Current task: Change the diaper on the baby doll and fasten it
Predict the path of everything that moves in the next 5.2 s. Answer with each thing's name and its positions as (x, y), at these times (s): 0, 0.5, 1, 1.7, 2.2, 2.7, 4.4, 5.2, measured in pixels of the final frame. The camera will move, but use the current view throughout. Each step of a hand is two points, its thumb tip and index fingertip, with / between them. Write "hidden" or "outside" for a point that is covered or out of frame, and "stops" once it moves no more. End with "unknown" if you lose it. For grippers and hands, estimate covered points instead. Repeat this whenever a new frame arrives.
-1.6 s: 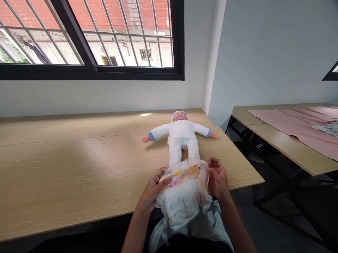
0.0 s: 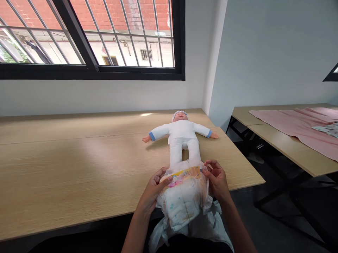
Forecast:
white printed diaper: (183, 197) (184, 198) (199, 219) (195, 197) hidden hidden hidden (184, 157)
baby doll in white outfit: (183, 137) (183, 137) (183, 137) (183, 137) (180, 136) (178, 130) (183, 134) (181, 136)
left hand: (174, 177)/(173, 173) (174, 181)/(171, 177) (191, 222)/(191, 215) unknown
right hand: (204, 170)/(207, 164) (206, 172)/(206, 164) (208, 218)/(203, 204) (208, 180)/(202, 175) unknown

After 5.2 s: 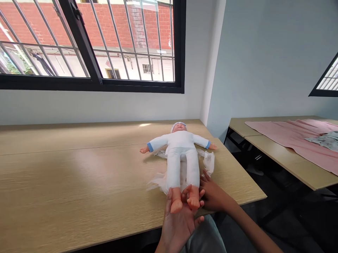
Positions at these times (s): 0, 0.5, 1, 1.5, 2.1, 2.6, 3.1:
white printed diaper: (183, 169) (185, 170) (182, 175) (184, 179) (181, 176) (185, 168) (183, 148)
left hand: (176, 190)/(191, 187) (174, 200)/(189, 192) (169, 193)/(164, 194) (168, 185)/(172, 168) (160, 185)/(169, 167) (166, 185)/(174, 168) (174, 141)/(174, 144)
right hand: (194, 200)/(187, 192) (197, 187)/(191, 183) (185, 191)/(176, 189) (189, 193)/(183, 182) (196, 190)/(191, 188) (201, 168)/(198, 170) (192, 132)/(194, 141)

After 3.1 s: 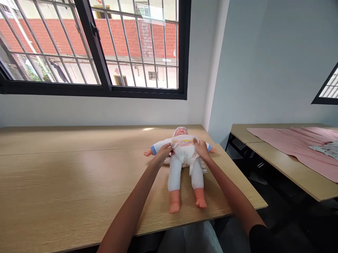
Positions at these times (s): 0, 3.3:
right hand: (194, 138)/(195, 147) (194, 145)/(195, 148)

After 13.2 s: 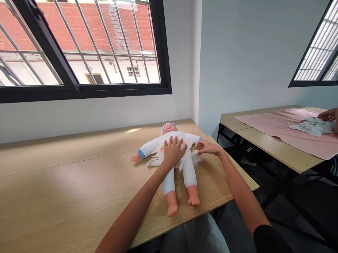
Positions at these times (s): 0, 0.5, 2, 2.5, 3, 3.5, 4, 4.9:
white printed diaper: (178, 157) (176, 152) (172, 150) stops
left hand: (185, 145)/(183, 140) (197, 157)/(197, 158) (197, 143)/(196, 143) (194, 144)/(194, 145) (190, 142)/(192, 144) (191, 142)/(194, 141) (188, 138)/(190, 137) (195, 161)/(190, 154)
right hand: (198, 155)/(196, 149) (199, 145)/(198, 141) (202, 142)/(201, 135) (201, 141)/(200, 136) (200, 141)/(200, 136) (201, 143)/(200, 136) (200, 144)/(198, 136) (195, 137)/(197, 131)

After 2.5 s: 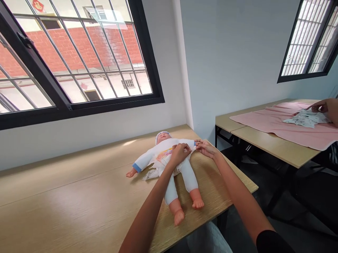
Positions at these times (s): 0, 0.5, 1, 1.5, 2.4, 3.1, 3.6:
left hand: (189, 151)/(189, 152) (185, 149)/(187, 151) (186, 149)/(189, 147) (182, 146)/(185, 144) (192, 168)/(186, 162) (187, 174)/(186, 168) (189, 168)/(180, 154)
right hand: (196, 147)/(195, 142) (196, 147)/(195, 142) (197, 149)/(194, 142) (195, 151)/(192, 142) (189, 144)/(191, 137) (169, 156)/(167, 147) (189, 140)/(190, 142)

